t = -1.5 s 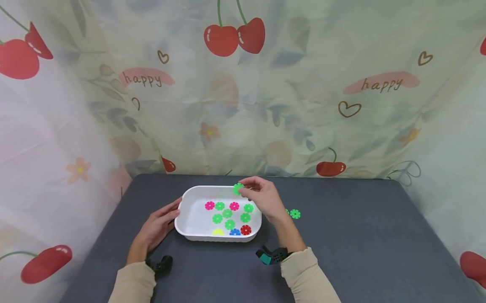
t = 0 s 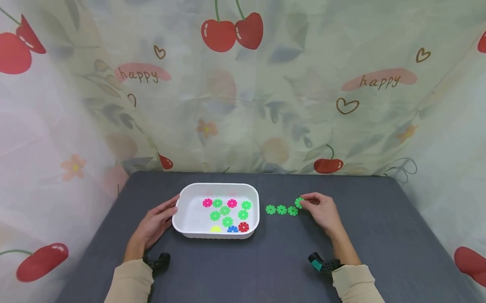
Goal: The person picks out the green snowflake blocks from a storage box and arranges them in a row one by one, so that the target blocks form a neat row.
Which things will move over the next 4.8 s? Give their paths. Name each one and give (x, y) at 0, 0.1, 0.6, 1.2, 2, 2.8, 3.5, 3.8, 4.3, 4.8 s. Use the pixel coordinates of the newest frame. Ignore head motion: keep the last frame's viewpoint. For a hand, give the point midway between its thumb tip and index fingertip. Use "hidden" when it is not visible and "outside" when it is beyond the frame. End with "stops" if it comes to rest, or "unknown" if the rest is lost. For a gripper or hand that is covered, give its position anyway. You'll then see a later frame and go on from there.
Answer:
green snowflake block: (299, 203) (301, 205) (303, 210) stops
right hand: (298, 197) (300, 199) (302, 206) (299, 187) (268, 181) unknown

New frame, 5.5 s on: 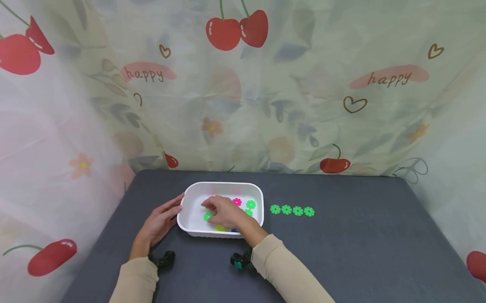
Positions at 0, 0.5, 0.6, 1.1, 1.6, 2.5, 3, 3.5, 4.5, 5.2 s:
green snowflake block: (208, 216) (208, 219) (208, 219) (206, 215) (216, 198) (257, 193) (281, 194) (305, 200) (320, 212) hidden
right hand: (207, 211) (208, 216) (208, 216) (207, 212) (215, 195) (256, 189) (279, 189) (304, 194) (318, 206) (312, 189)

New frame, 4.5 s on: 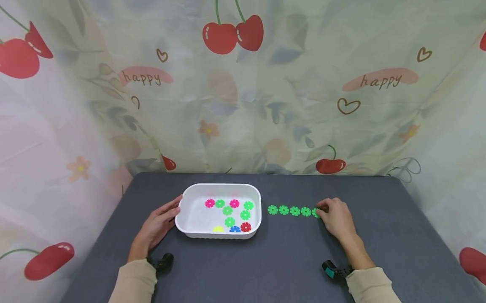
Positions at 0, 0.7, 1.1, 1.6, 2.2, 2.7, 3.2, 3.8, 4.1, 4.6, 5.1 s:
green snowflake block: (219, 204) (219, 204) (219, 204) (219, 204) (219, 204) (219, 204) (219, 204) (219, 204) (216, 210) (216, 211) (215, 214)
right hand: (315, 206) (308, 189) (289, 186) (265, 184) (230, 185) (214, 190) (206, 198) (208, 201) (207, 204) (211, 208) (214, 211)

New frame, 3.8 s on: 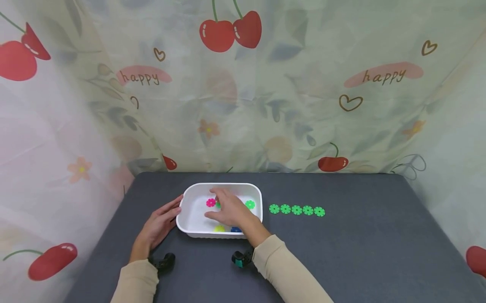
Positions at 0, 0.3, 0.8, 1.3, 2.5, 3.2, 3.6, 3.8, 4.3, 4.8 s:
green snowflake block: (218, 205) (216, 209) (216, 210) (216, 214) (227, 194) (273, 192) (293, 194) (302, 196) (323, 205) (329, 211)
right hand: (209, 200) (208, 204) (212, 207) (215, 210) (226, 191) (272, 187) (291, 189) (300, 191) (320, 199) (327, 205)

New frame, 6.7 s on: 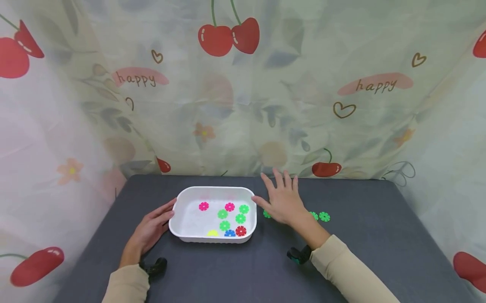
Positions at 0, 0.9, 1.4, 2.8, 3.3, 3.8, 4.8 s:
green snowflake block: (222, 214) (222, 214) (222, 214) (212, 219) (211, 213) (227, 191) (294, 197)
right hand: (258, 184) (215, 196) (207, 208) (210, 216) (210, 208) (227, 187) (293, 192)

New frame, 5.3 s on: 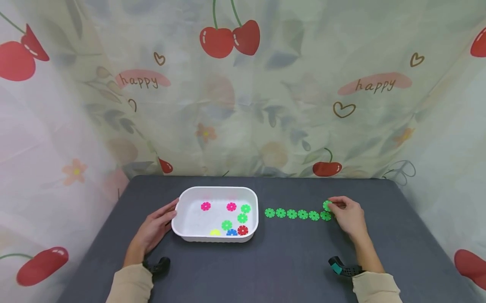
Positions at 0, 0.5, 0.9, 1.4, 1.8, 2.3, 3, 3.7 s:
green snowflake block: (327, 205) (337, 214) stops
right hand: (325, 200) (335, 209) (337, 207) (319, 191) (297, 185) (265, 180) (235, 185) (219, 199)

